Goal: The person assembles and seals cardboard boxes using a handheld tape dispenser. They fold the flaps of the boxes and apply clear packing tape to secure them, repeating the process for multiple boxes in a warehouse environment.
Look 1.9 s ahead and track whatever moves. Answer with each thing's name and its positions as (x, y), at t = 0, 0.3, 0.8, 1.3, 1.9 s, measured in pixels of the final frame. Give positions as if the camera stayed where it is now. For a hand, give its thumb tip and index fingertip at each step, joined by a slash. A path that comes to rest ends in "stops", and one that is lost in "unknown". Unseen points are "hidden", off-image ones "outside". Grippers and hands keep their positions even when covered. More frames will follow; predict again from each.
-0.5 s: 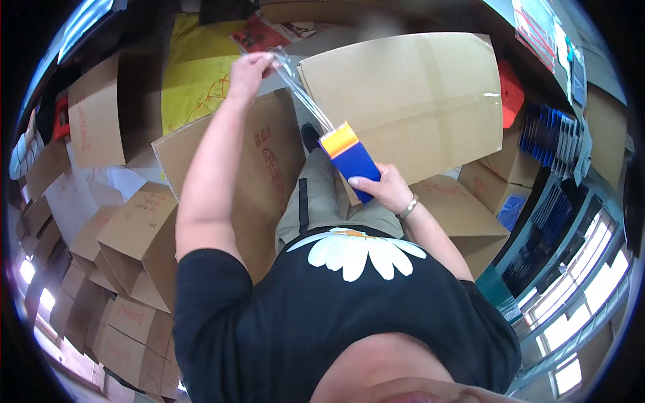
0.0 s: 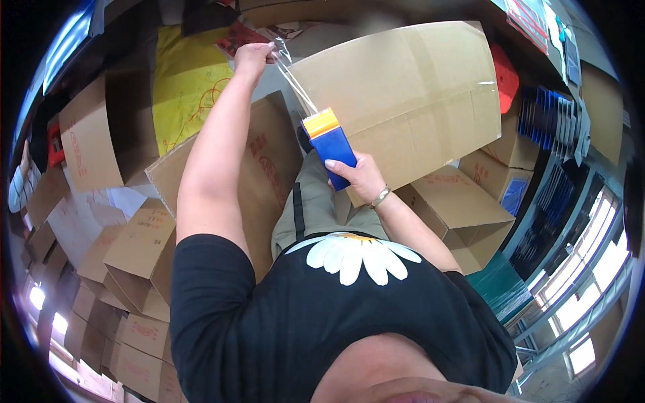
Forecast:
blue and orange tape dispenser: (332, 147) (331, 148) (327, 147) (345, 206) (346, 215)
large taped cardboard box: (395, 103) (395, 103) (405, 106) (402, 145) (384, 167)
left hand: (274, 43)/(276, 48) (282, 60)/(281, 63) (294, 47)/(287, 37) (306, 40)/(287, 44) (302, 34)/(281, 26)
right hand: (329, 162)/(330, 165) (330, 161)/(330, 164) (324, 158)/(326, 159) (346, 226)/(351, 223) (346, 226)/(348, 225)

